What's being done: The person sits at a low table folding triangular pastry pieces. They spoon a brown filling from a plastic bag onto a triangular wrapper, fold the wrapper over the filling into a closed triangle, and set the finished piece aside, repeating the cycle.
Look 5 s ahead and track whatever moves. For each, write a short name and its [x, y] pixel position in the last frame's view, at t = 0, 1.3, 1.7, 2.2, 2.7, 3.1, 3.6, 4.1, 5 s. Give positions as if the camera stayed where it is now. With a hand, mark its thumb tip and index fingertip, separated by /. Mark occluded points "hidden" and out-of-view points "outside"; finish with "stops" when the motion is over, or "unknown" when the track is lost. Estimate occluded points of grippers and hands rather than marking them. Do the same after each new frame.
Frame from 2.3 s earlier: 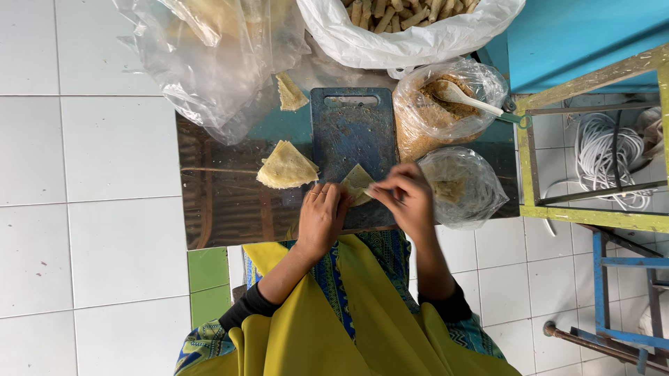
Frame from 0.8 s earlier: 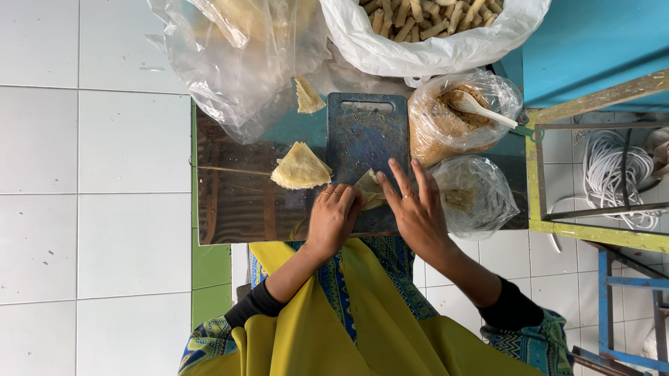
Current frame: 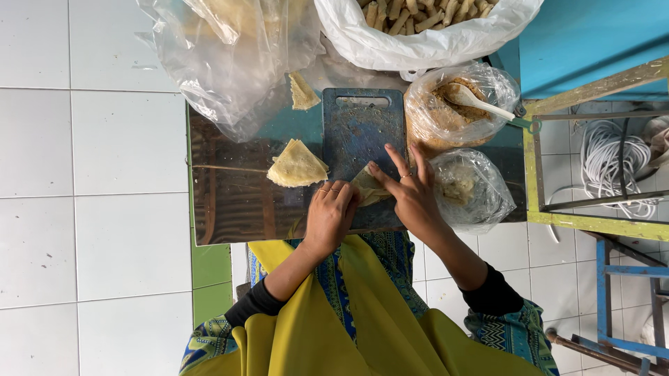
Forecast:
white plastic spoon: [476, 101] [476, 101] [476, 101] [476, 101] [476, 101] [471, 98] [472, 105] [477, 114] [377, 192]
left hand: [355, 198]/[352, 199] [354, 198]/[342, 183] [355, 198]/[342, 183] [354, 198]/[342, 184] [354, 198]/[339, 194] [351, 198]/[345, 193] [352, 198]/[348, 194] [358, 203]/[346, 184] [355, 200]/[345, 179]
right hand: [405, 187]/[369, 168] [406, 190]/[377, 177] [400, 189]/[370, 184] [389, 206]/[371, 189] [436, 175]/[432, 164] [490, 116]/[495, 106] [497, 113]/[497, 109] [511, 128]/[510, 122] [405, 203]/[407, 196]

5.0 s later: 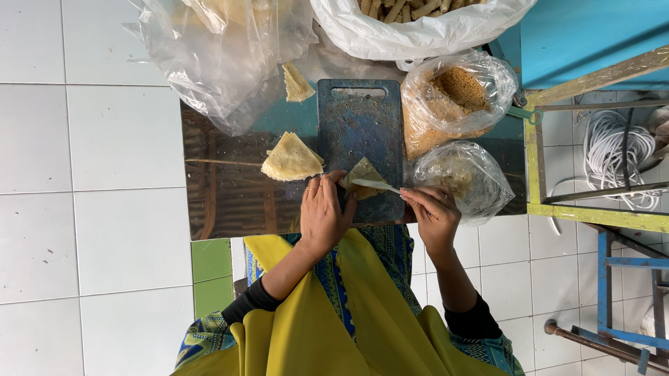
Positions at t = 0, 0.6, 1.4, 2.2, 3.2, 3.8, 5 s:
white plastic spoon: [375, 185] [480, 112] [466, 91] stops
left hand: [352, 194]/[342, 173] [353, 195]/[344, 174] [344, 199]/[352, 190] [353, 182]/[350, 181] [354, 177]/[348, 176] [355, 169]/[349, 165] [286, 170]/[267, 159]
right hand: [404, 197]/[405, 189] [505, 144]/[509, 136] [375, 185]/[385, 178] [368, 188]/[369, 183] [368, 176]/[374, 171] [370, 172]/[373, 168] [429, 21]/[439, 10]

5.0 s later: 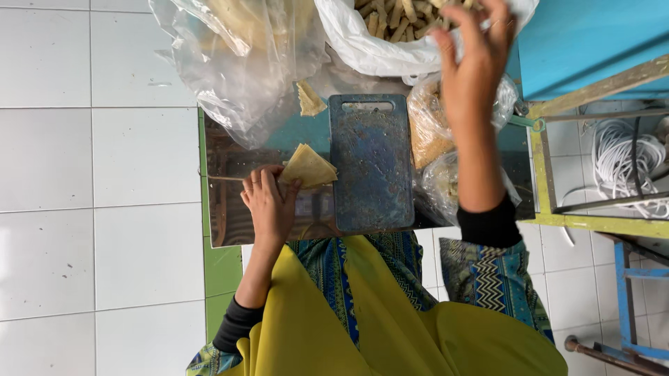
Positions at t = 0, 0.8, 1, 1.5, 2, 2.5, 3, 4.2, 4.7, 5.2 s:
triangular pastry wrapper: hidden [331, 151] [385, 137] [369, 180] stops
left hand: [299, 181]/[280, 171] [307, 176]/[283, 165] [304, 179]/[280, 164] [357, 193]/[351, 180] [355, 195]/[348, 181] [349, 190]/[339, 175] [352, 186]/[346, 183] [360, 181]/[351, 171] [357, 182]/[349, 170] [356, 184]/[349, 170]
right hand: [431, 40]/[441, 30] [346, 134]/[343, 132] [391, 145]/[392, 139] [471, 206]/[468, 186] [458, 219]/[458, 192] [449, 212]/[445, 205] [387, 186]/[373, 166] [399, 182]/[372, 165] [404, 180]/[376, 165] [392, 204]/[380, 197]

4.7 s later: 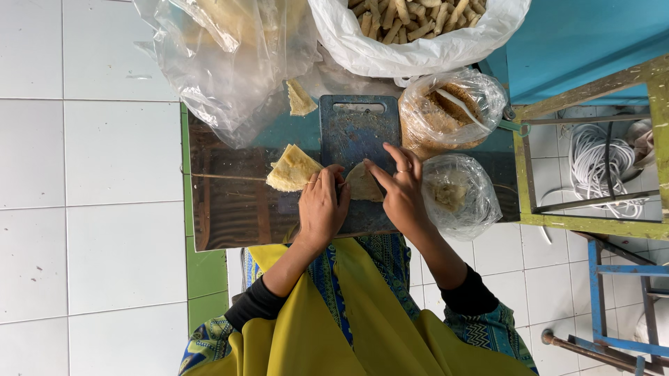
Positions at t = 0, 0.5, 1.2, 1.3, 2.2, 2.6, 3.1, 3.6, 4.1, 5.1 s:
white plastic spoon: [460, 104] [460, 104] [451, 105] [450, 104] [463, 109] [395, 178] [372, 191] [486, 109] [473, 109] [473, 109]
left hand: [347, 183]/[339, 170] [345, 185]/[339, 171] [340, 184]/[334, 174] [338, 184]/[334, 175] [341, 185]/[337, 176] [351, 196]/[341, 172] [352, 195]/[343, 169] [341, 184]/[337, 172] [338, 194]/[334, 178] [339, 197]/[343, 192]
right hand: [393, 181]/[366, 166] [381, 205]/[369, 198] [453, 131]/[462, 117] [453, 127]/[458, 117] [485, 126]/[481, 121] [421, 193]/[419, 185] [394, 208]/[394, 201] [499, 137]/[497, 131] [369, 196]/[380, 190] [361, 205]/[362, 194]

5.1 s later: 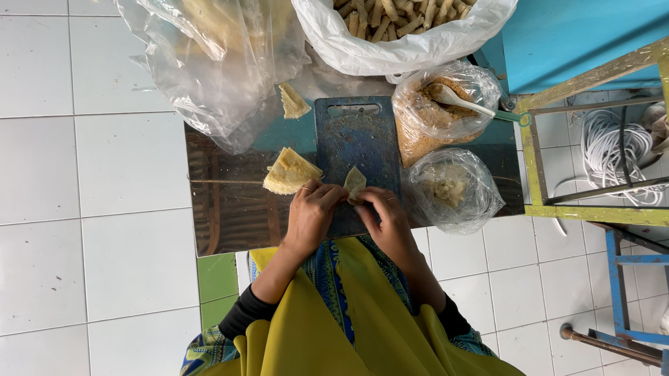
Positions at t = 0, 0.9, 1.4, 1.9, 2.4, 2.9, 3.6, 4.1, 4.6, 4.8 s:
triangular pastry wrapper: [354, 185] [353, 180] [354, 178] [354, 174] [355, 166] [426, 11] hidden hidden hidden hidden
yellowish triangular pastry wrapper: hidden hidden hidden hidden hidden hidden [284, 162] [285, 161] [342, 134] [373, 154]
left hand: [340, 198]/[343, 193] [345, 185]/[341, 183] [347, 176]/[338, 174] [344, 171]/[340, 169] [332, 169]/[349, 147] [269, 174]/[259, 158] [283, 174]/[263, 156] [284, 172]/[260, 160] [280, 171]/[279, 161] [287, 183]/[284, 172]
right hand: [362, 205]/[362, 193] [361, 188]/[364, 185] [363, 191]/[358, 183] [362, 175]/[364, 171] [370, 176]/[363, 153] [428, 37]/[435, 29] [291, 162]/[288, 156] [287, 160]/[285, 157] [358, 115]/[351, 114] [378, 168]/[377, 160]

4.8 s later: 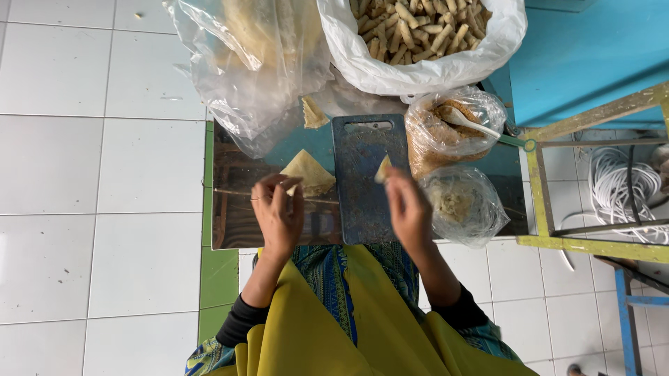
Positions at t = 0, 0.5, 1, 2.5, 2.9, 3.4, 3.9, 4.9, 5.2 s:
yellowish triangular pastry wrapper: [384, 169] [367, 205] [359, 193] [359, 205] [387, 192] [402, 176] [391, 167] stops
thin triangular pastry wrapper: hidden hidden hidden [309, 173] [365, 186] [366, 198] stops
left hand: [300, 189]/[298, 179] [362, 246]/[357, 222] [350, 211]/[348, 191] [294, 169]/[289, 167] [357, 189]/[355, 187] [358, 199]/[350, 187] [359, 205]/[349, 187] [350, 198]/[341, 181] [353, 199]/[345, 182]
right hand: [388, 182]/[387, 175] [396, 221]/[393, 214] [372, 203]/[380, 197] [364, 206]/[363, 194] [397, 188]/[398, 177] [409, 178]/[412, 164] [466, 222]/[456, 207] [384, 190]/[373, 187] [389, 202]/[373, 183]

